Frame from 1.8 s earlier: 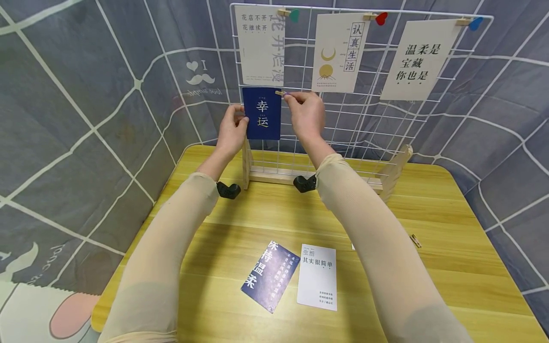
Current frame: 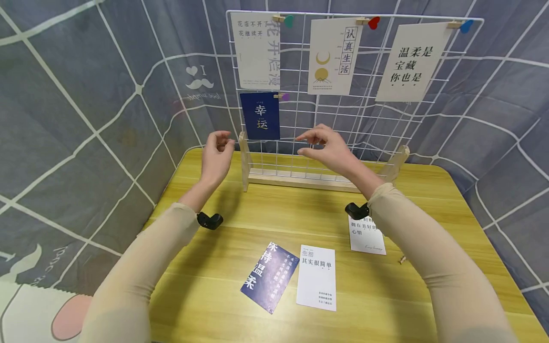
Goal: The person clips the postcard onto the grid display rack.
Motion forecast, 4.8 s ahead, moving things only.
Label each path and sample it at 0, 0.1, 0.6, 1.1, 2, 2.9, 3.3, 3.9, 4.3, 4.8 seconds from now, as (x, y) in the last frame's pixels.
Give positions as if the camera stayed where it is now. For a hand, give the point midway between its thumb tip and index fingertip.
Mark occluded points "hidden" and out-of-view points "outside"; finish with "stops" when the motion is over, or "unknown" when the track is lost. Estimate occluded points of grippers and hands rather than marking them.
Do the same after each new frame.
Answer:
white postcard with four lines of black text: (366, 232) (366, 232) (366, 232) (366, 232) (366, 232) (366, 232) (366, 232) (366, 232) (369, 223) (371, 212)
left hand: (229, 137) (235, 147) (262, 191) (275, 222) (308, 238) (350, 236) unknown
right hand: (295, 145) (298, 149) (317, 164) (345, 187) (386, 225) (405, 230) (409, 230) (412, 235) stops

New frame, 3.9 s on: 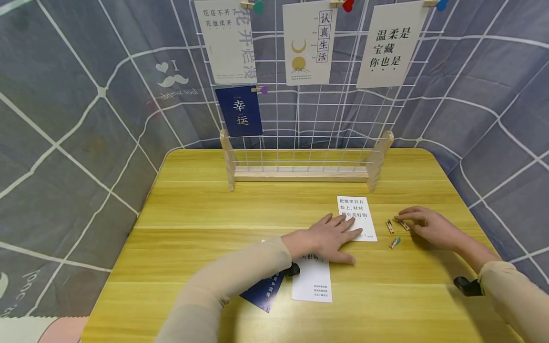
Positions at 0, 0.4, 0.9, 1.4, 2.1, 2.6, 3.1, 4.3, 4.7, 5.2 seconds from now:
white postcard with four lines of black text: (356, 218) (356, 218) (356, 219) hidden hidden (342, 211) hidden (342, 212) stops
wooden clip with yellow heart: (403, 224) (404, 225) (404, 225) (401, 222) (398, 213) stops

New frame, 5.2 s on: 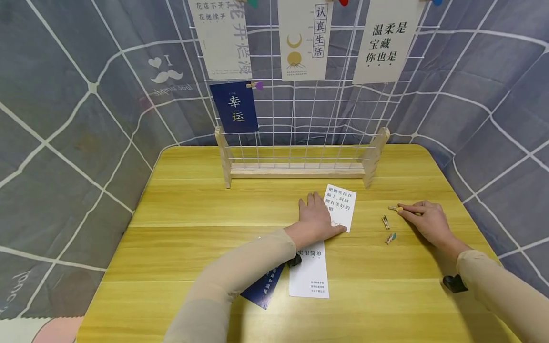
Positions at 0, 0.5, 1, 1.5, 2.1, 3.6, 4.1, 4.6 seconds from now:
white postcard with four lines of black text: (339, 208) (346, 208) (347, 207) (353, 207) (344, 203) (282, 139) (284, 130) (291, 116)
wooden clip with yellow heart: (395, 209) (395, 208) (395, 208) (396, 207) (398, 194) (340, 117) (326, 105) (327, 98)
left hand: (330, 212) (333, 212) (334, 214) (336, 208) (323, 198) (265, 149) (266, 139) (274, 127)
right hand: (400, 209) (397, 208) (397, 209) (398, 209) (400, 195) (344, 116) (329, 103) (331, 97)

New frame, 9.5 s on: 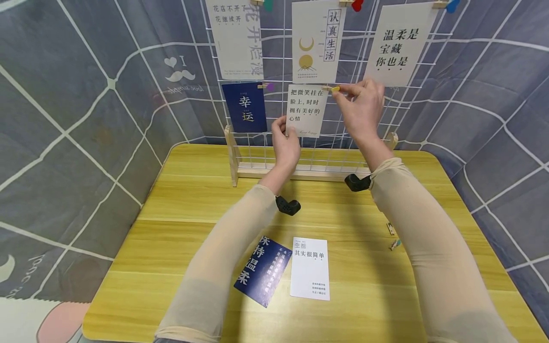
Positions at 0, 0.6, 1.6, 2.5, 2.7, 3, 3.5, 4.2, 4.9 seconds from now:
left hand: (286, 121) (283, 126) (292, 150) (286, 173) (284, 178) (282, 190) (278, 212) (265, 247) (261, 270)
right hand: (335, 88) (338, 93) (334, 126) (340, 158) (343, 162) (348, 173) (361, 188) (385, 211) (387, 223)

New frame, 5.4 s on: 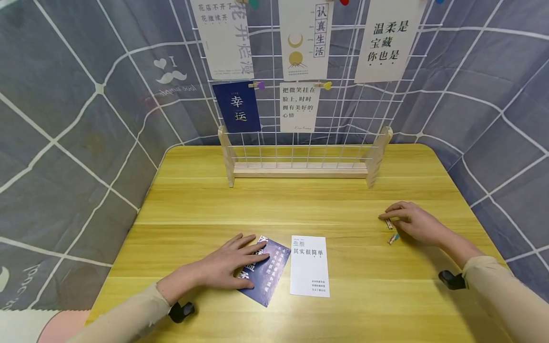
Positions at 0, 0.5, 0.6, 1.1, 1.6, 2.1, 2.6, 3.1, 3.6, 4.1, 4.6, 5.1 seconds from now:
navy postcard with columns of white text (保持温柔): (262, 271) (262, 270) (262, 270) (259, 264) (256, 243) (263, 221) hidden hidden hidden (273, 208) stops
wooden clip with dark green heart: (389, 223) (389, 224) (389, 224) (390, 222) (389, 218) (385, 207) (378, 202) stops
left hand: (258, 271) (257, 270) (257, 270) (253, 265) (251, 245) (260, 223) unknown
right hand: (385, 221) (386, 222) (386, 222) (387, 221) (388, 218) (382, 208) (376, 202) (375, 200) (380, 200) stops

